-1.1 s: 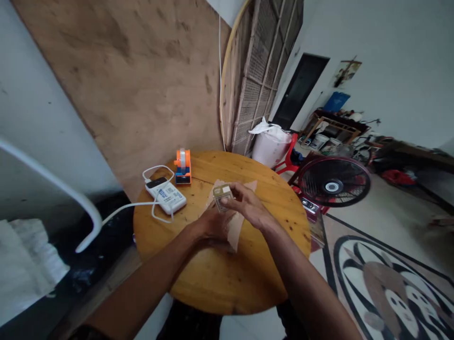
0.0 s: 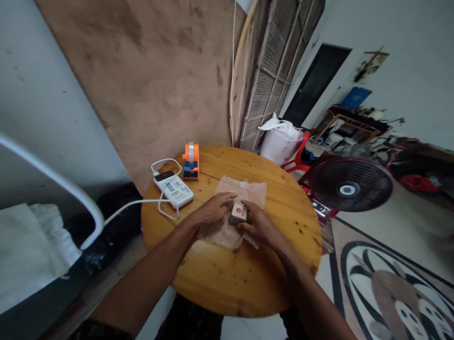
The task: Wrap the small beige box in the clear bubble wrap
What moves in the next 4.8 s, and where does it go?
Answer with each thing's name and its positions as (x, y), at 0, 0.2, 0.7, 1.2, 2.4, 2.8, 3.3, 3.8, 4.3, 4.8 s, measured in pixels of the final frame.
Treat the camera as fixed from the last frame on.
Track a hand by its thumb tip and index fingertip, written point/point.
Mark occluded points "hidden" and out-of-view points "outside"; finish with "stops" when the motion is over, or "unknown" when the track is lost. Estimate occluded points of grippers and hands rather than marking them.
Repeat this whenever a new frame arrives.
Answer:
clear bubble wrap sheet: (236, 212) (236, 212) (237, 214) (237, 213) (240, 201) (242, 207) (242, 204) stops
left hand: (224, 210)/(238, 196) (225, 213)/(239, 200) (236, 219)/(246, 208) (236, 218)/(244, 209) (230, 216)/(235, 216) (229, 220)/(233, 222) (230, 216)/(233, 219) (234, 210)/(234, 214) (236, 209)/(235, 210) (233, 211)/(234, 212)
right hand: (241, 224)/(240, 202) (243, 223)/(240, 206) (242, 222)/(241, 204) (240, 255)/(235, 243) (250, 212)/(248, 220) (245, 221)/(240, 204) (244, 217)/(238, 203) (252, 222)/(250, 217) (251, 211)/(252, 215) (248, 214)/(251, 217)

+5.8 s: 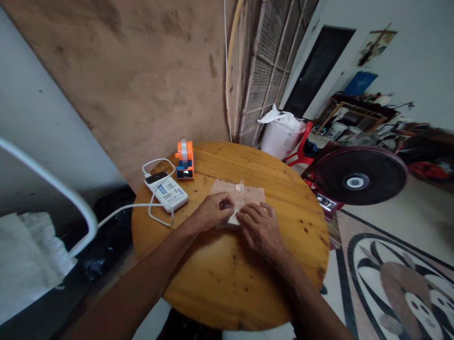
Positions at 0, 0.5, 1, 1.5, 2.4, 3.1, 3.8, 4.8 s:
clear bubble wrap sheet: (238, 203) (237, 203) (237, 204) (238, 203) (247, 199) (248, 195) (245, 204) (241, 205)
left hand: (232, 212)/(234, 209) (218, 207)/(217, 203) (215, 210)/(208, 218) (217, 208)/(208, 198) (234, 212)/(234, 211) (238, 222)/(239, 227) (235, 221)/(238, 227) (232, 221)/(233, 226)
right hand: (243, 225)/(235, 218) (239, 225)/(237, 219) (240, 226)/(238, 221) (240, 225)/(239, 222) (241, 225)/(240, 222) (243, 225)/(240, 218) (256, 222)/(256, 206) (253, 220)/(251, 204)

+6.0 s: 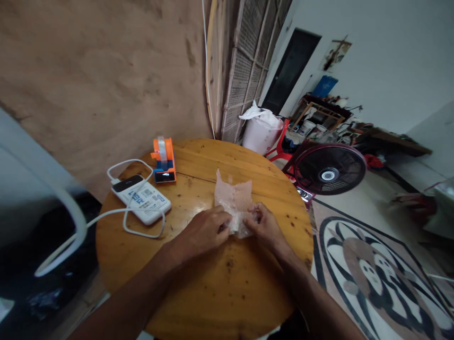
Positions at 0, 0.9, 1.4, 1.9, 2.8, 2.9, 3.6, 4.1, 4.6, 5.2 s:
left hand: (225, 226)/(229, 230) (226, 228)/(232, 225) (231, 222)/(232, 211) (226, 225)/(227, 222) (232, 194)/(231, 204) (236, 194)/(232, 204) (224, 201)/(223, 205) (222, 204)/(220, 209) (228, 214)/(234, 200) (229, 221)/(236, 215)
right hand: (245, 219)/(248, 212) (239, 219)/(239, 200) (241, 226)/(239, 197) (235, 224)/(232, 214) (235, 224)/(230, 220) (235, 225)/(229, 220) (234, 223)/(228, 223) (236, 223)/(227, 219) (236, 222)/(226, 216) (248, 207)/(242, 203)

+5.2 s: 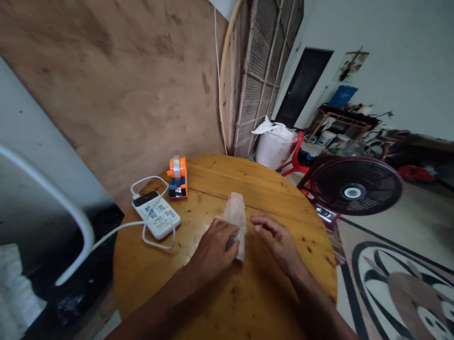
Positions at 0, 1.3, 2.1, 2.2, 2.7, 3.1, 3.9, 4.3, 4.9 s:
clear bubble wrap sheet: (236, 223) (238, 222) (239, 223) (240, 223) (239, 232) (239, 245) (229, 255) (229, 252) (228, 248)
left hand: (234, 242)/(241, 234) (237, 241)/(243, 241) (236, 240)/(241, 240) (235, 240)/(241, 239) (233, 240)/(231, 238) (236, 239)/(234, 232) (222, 260)/(237, 241) (229, 257)/(239, 241) (228, 244)/(235, 235)
right hand: (254, 227)/(249, 223) (241, 206)/(243, 210) (243, 207)/(244, 208) (243, 211)/(244, 213) (245, 231)/(245, 232) (243, 251)/(234, 249) (241, 268)/(228, 259) (244, 264)/(231, 256) (233, 274)/(231, 237)

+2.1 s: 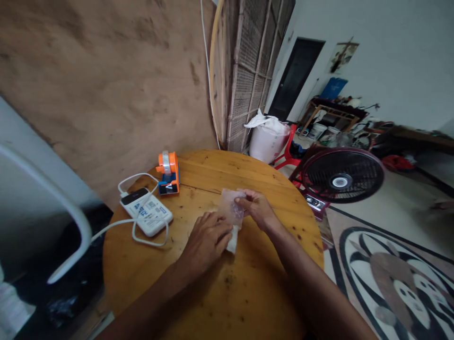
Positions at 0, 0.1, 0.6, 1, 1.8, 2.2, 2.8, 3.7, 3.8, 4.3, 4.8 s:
clear bubble wrap sheet: (232, 216) (232, 216) (232, 225) (232, 237) (223, 247) (223, 245) (221, 241) (227, 241) (226, 241) (229, 248) (227, 247)
left hand: (229, 233)/(235, 232) (229, 233)/(234, 232) (226, 232)/(224, 230) (229, 232)/(227, 225) (216, 252)/(230, 233) (222, 249)/(232, 233) (220, 237)/(228, 227) (230, 244)/(236, 230) (230, 244)/(236, 229) (234, 254)/(238, 237) (232, 253)/(236, 233)
right hand: (235, 201)/(237, 202) (235, 204)/(237, 206) (237, 223)/(237, 225) (236, 242)/(227, 241) (235, 258)/(221, 251) (237, 254)/(224, 248) (226, 265)/(224, 230) (234, 240)/(229, 230) (235, 239)/(230, 229) (240, 232)/(238, 227) (242, 238)/(238, 237)

